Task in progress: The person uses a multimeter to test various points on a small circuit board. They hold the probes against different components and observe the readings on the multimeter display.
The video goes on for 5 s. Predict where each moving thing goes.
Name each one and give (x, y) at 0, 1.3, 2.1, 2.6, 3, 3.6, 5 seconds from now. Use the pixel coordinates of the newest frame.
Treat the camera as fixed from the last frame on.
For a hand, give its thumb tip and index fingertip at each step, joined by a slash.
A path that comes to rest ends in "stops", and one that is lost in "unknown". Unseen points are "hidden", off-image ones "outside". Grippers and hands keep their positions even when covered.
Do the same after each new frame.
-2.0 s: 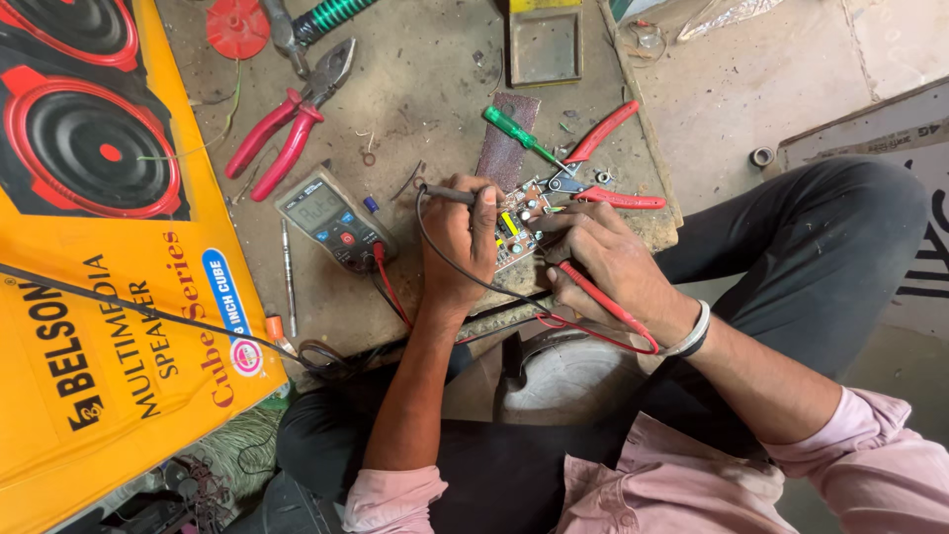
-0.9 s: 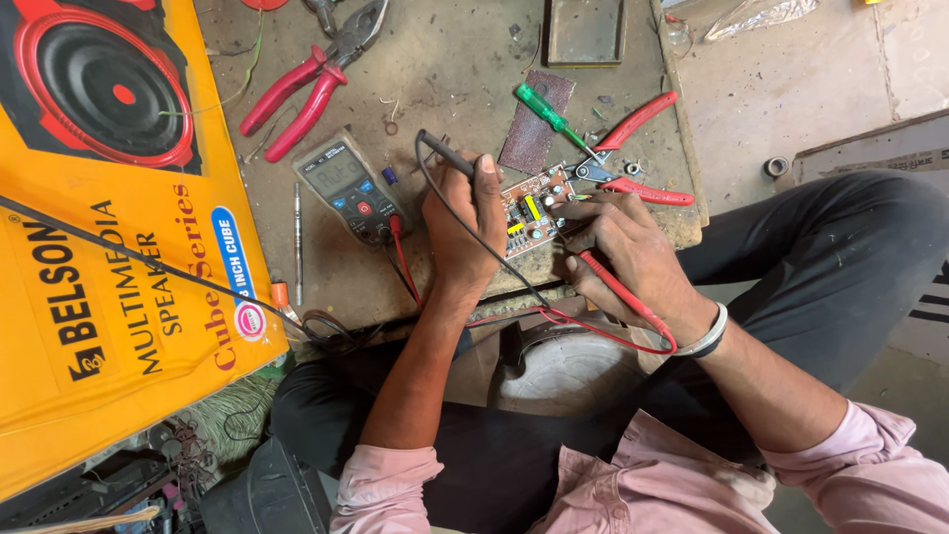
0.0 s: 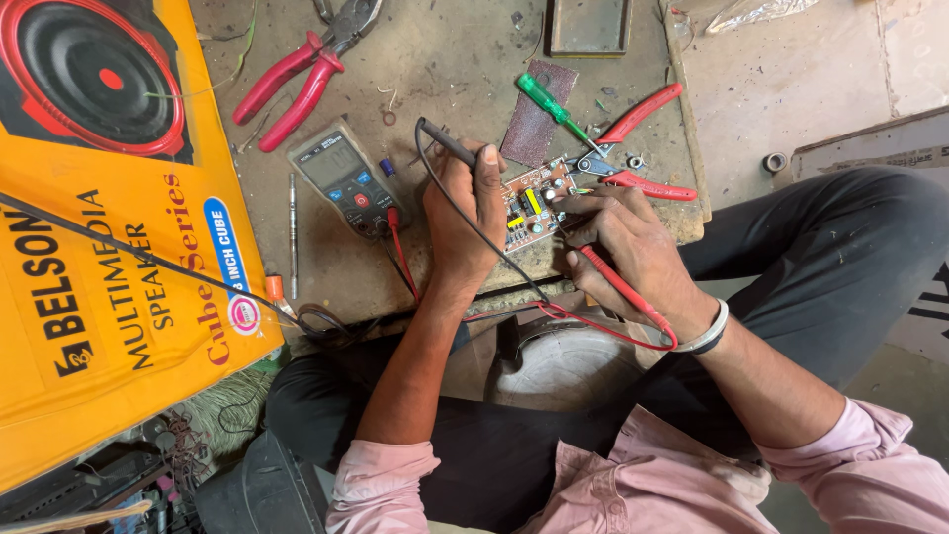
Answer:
black multimeter probe: (452, 145) (452, 146) (465, 148) (462, 141) (465, 139) (472, 146) (485, 153)
left hand: (490, 152)/(493, 163) (489, 153)/(495, 165) (499, 156)/(501, 165) (494, 152)/(492, 162) (498, 154)/(496, 164) (507, 158)/(505, 172) (517, 165)/(511, 174)

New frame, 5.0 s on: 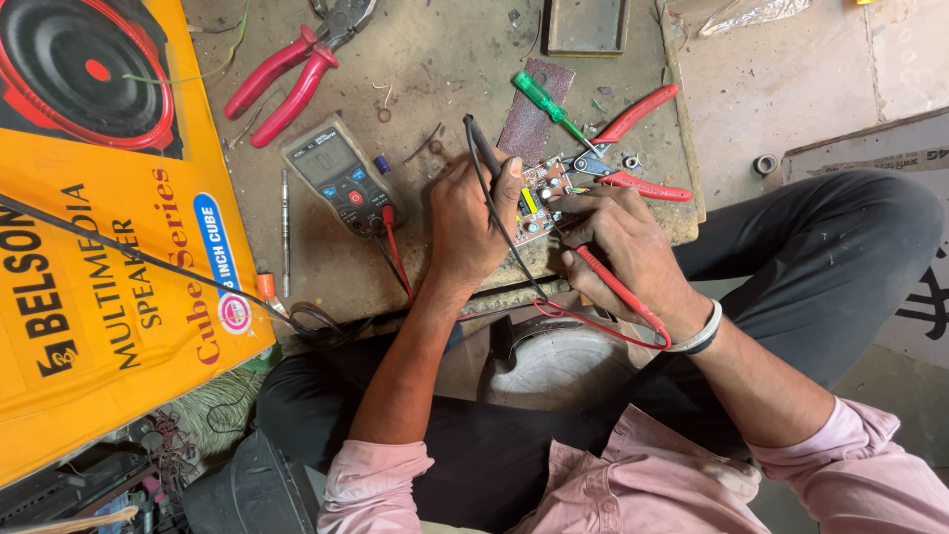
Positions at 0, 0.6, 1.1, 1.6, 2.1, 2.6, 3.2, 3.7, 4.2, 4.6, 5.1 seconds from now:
black multimeter probe: (486, 150) (475, 147) (462, 146) (456, 158) (470, 159) (468, 160) (417, 202) (389, 225) (425, 181) (487, 154) (478, 159)
red multimeter probe: (611, 280) (611, 280) (612, 280) (613, 281) (613, 281) (611, 282) (581, 306) (570, 320) (600, 302) (639, 297) (621, 301)
left hand: (519, 163)/(512, 171) (512, 158)/(509, 174) (504, 156)/(508, 178) (499, 150)/(504, 155) (513, 155)/(516, 162) (510, 158)/(513, 167) (458, 192)/(459, 204) (442, 213)/(443, 215) (486, 175)/(484, 178) (545, 154)/(544, 157) (529, 158)/(530, 162)
right hand: (570, 259)/(582, 239) (568, 258)/(578, 239) (569, 259)/(578, 239) (569, 258)/(578, 238) (570, 259)/(580, 236) (570, 260)/(579, 238) (533, 277)/(544, 255) (529, 307)/(538, 271) (558, 279)/(573, 247) (601, 269)/(619, 241) (583, 267)/(599, 247)

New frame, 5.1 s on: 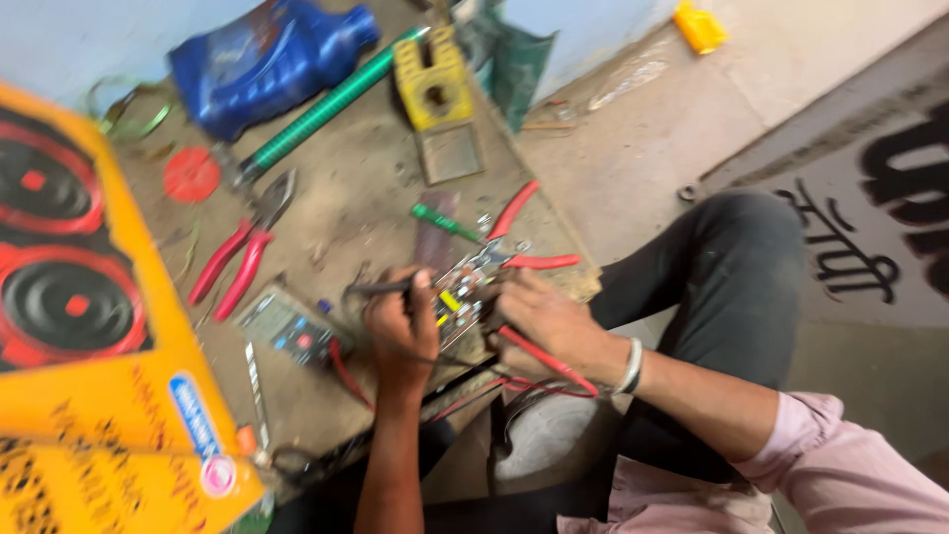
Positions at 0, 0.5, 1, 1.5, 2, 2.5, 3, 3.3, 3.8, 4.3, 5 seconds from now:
red multimeter probe: (541, 356) (523, 351) stops
left hand: (424, 273)/(430, 273) (409, 277)/(415, 277) stops
right hand: (502, 339)/(505, 320) (482, 347)/(484, 325) stops

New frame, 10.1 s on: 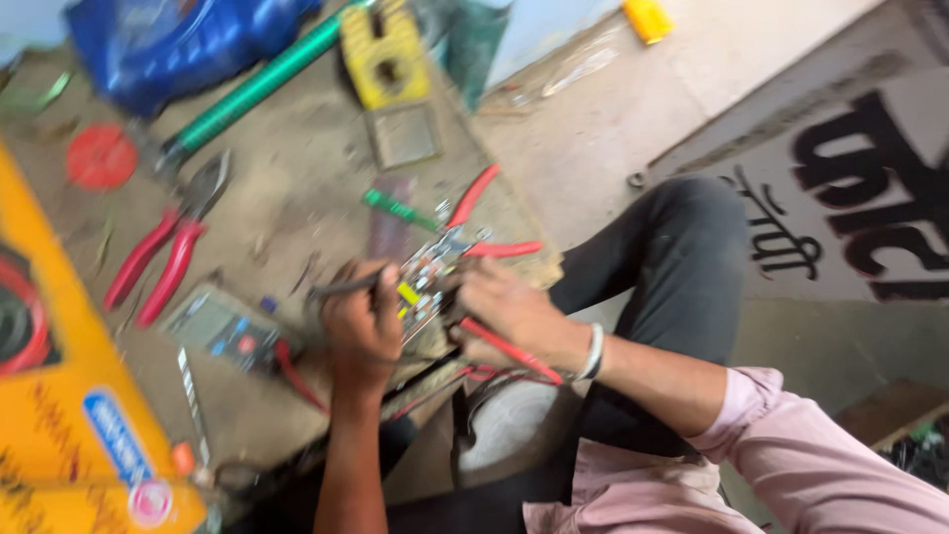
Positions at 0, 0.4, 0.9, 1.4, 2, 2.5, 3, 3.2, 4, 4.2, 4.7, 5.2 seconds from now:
left hand: (389, 269)/(393, 271) (392, 278)/(399, 282) (406, 267)/(411, 272) (406, 270)/(412, 275) (406, 269)/(411, 274) (407, 269)/(412, 274) (407, 270)/(412, 274) (408, 269)/(411, 275) (411, 266)/(413, 267) (405, 268)/(406, 271) (392, 266)/(391, 268) (389, 265)/(390, 266)
right hand: (462, 334)/(466, 311) (465, 347)/(471, 323) (470, 342)/(481, 318) (468, 345)/(479, 324) (468, 347)/(477, 326) (468, 346)/(478, 325) (470, 344)/(477, 325) (470, 346)/(477, 327) (475, 333)/(479, 312) (469, 341)/(473, 316) (458, 337)/(462, 312) (455, 334)/(456, 308)

